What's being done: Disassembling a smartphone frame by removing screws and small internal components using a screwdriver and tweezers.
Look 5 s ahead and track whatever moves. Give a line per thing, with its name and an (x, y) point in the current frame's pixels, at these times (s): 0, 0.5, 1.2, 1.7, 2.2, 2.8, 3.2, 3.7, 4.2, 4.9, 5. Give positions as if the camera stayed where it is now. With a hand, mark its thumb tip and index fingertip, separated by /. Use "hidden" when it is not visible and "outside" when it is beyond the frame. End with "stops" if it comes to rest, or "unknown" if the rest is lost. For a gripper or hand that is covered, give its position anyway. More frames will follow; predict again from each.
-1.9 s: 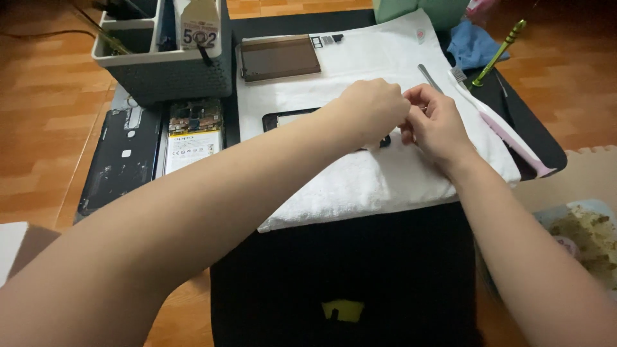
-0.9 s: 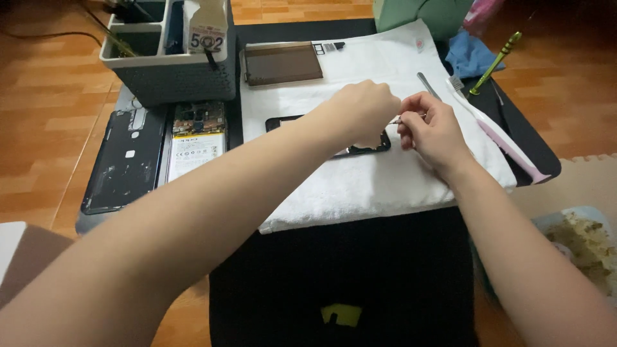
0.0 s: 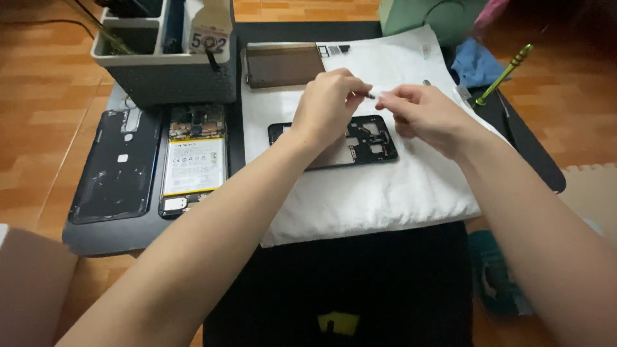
thin metal pry tool: (399, 109) (385, 92) (389, 60) (377, 48) (373, 49) (369, 39) (369, 38) (381, 39) (402, 106) (405, 115) (407, 113)
small silver and black phone component: (370, 95) (364, 93) (370, 63) (361, 51) (358, 50) (353, 44) (350, 44) (356, 44) stops
left hand: (358, 95)/(370, 91) (350, 94)/(364, 93) (336, 103)/(337, 108) (337, 104)/(339, 111) (336, 101)/(340, 109) (337, 103)/(340, 110) (338, 102)/(341, 108) (339, 107)/(341, 112) (363, 126)/(342, 115) (369, 130)/(342, 112) (372, 134)/(342, 115)
right hand: (378, 94)/(376, 112) (365, 95)/(372, 105) (373, 66)/(379, 69) (364, 54)/(371, 57) (363, 52)/(359, 54) (354, 45)/(361, 45) (352, 45)/(359, 44) (373, 46)/(374, 36) (398, 110)/(395, 103) (392, 98)/(398, 121) (391, 100)/(399, 123)

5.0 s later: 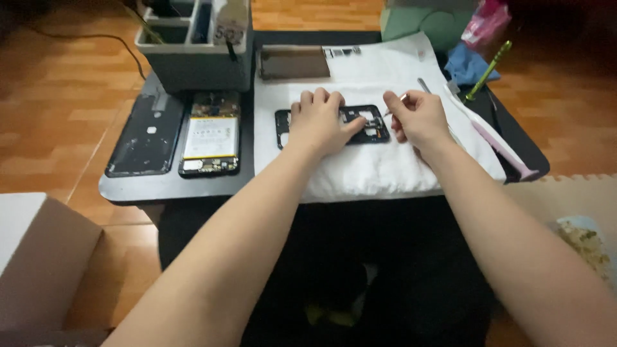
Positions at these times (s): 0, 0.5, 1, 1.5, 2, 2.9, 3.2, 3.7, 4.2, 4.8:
thin metal pry tool: (397, 104) (393, 107) (392, 105) (386, 113) (386, 113) (391, 110) (392, 110) (397, 110) stops
left hand: (366, 122)/(341, 107) (369, 121)/(341, 106) (360, 118)/(340, 105) (350, 119)/(340, 105) stops
right hand: (383, 92)/(391, 113) (379, 91)/(388, 114) (380, 89)/(387, 112) (372, 93)/(384, 115) (370, 99)/(382, 117) (373, 102)/(382, 116) (377, 102)/(385, 117) (382, 102)/(389, 118) stops

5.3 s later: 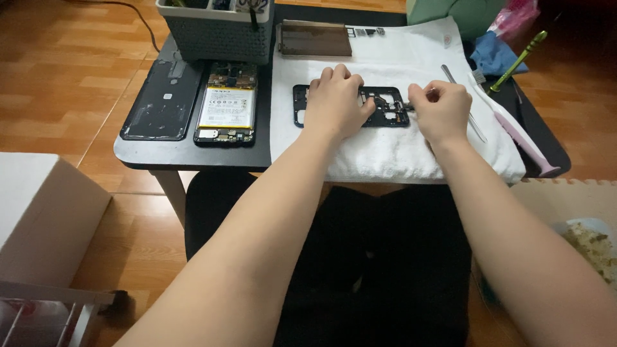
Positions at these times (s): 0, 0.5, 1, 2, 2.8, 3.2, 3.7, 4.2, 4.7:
thin metal pry tool: (426, 96) (439, 94) (447, 101) (446, 54) (432, 50) (427, 48) (426, 43) (424, 39) hidden
small black and blue phone module: (409, 107) (411, 108) (411, 108) (419, 69) (407, 24) (404, 26) (404, 39) (395, 38) (389, 44)
left hand: (369, 101)/(359, 86) (370, 102)/(358, 88) (368, 105)/(356, 90) (411, 62)/(411, 74) (405, 36)/(404, 38) (403, 36)/(400, 37) (410, 28)/(394, 31) (393, 37)/(392, 30) (385, 41)/(380, 33)
right hand: (412, 89)/(417, 108) (438, 86)/(430, 93) (420, 114)/(420, 101) (427, 81)/(425, 71) (413, 41)/(419, 47) (398, 45)/(406, 51) (411, 47)/(410, 48) (404, 43)/(403, 43) (398, 52)/(401, 51)

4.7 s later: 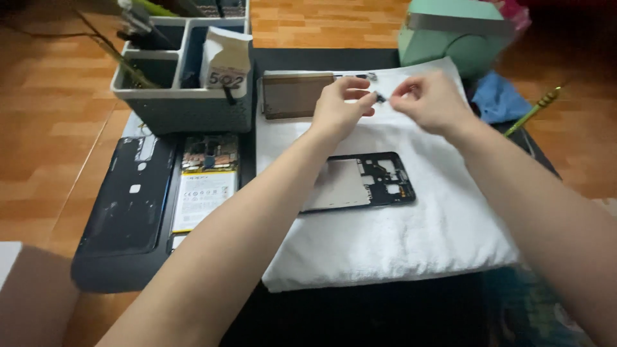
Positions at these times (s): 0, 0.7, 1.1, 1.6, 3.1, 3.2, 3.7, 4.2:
thin metal pry tool: hidden hidden hidden hidden (412, 144) (403, 150) (406, 160) (399, 165)
small black and blue phone module: (380, 98) (377, 76) (377, 77) (376, 77) (378, 82) stops
left hand: (375, 96)/(368, 84) (361, 127)/(364, 134) (361, 129)/(366, 134) (362, 131)/(366, 135) (366, 150)/(371, 143) (367, 156)/(371, 150) (365, 165)/(369, 154) (366, 164)/(369, 153)
right hand: (390, 104)/(393, 100) (394, 86)/(401, 78) (388, 85)/(405, 79) (384, 82)/(400, 81) (406, 121)/(393, 134) (402, 134)/(395, 149) (393, 145)/(399, 161) (383, 146)/(404, 167)

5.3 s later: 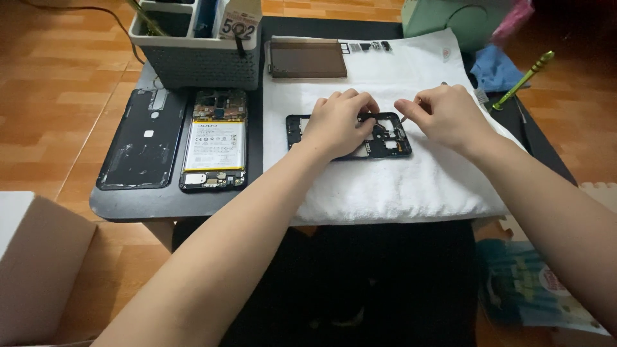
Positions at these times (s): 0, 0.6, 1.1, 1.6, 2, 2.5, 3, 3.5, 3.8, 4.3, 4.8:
right hand: (397, 103)/(422, 126) (400, 100)/(423, 128) (399, 102)/(422, 130) (399, 101)/(423, 128) (398, 101)/(422, 127) (394, 101)/(420, 125) (396, 97)/(423, 126) (403, 104)/(430, 131) (400, 106)/(425, 129) (403, 114)/(413, 120) (398, 104)/(401, 112)

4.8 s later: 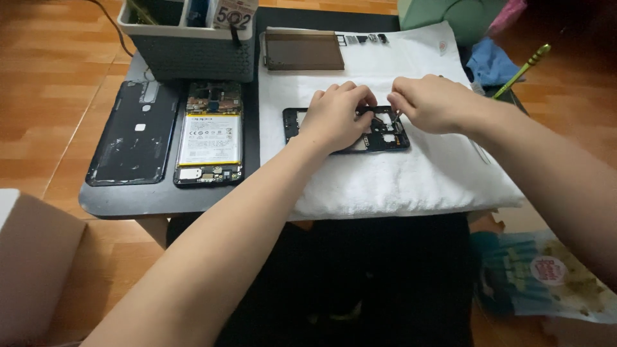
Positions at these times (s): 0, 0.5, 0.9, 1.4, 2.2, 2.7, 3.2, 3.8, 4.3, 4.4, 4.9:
right hand: (394, 97)/(397, 105) (389, 98)/(398, 109) (407, 106)/(398, 97) (402, 102)/(395, 96) (394, 125)/(397, 118) (387, 124)/(399, 121) (393, 96)/(396, 102) (348, 58)/(349, 67) (342, 58)/(343, 64) (344, 60)/(344, 65) (338, 52)/(347, 63)

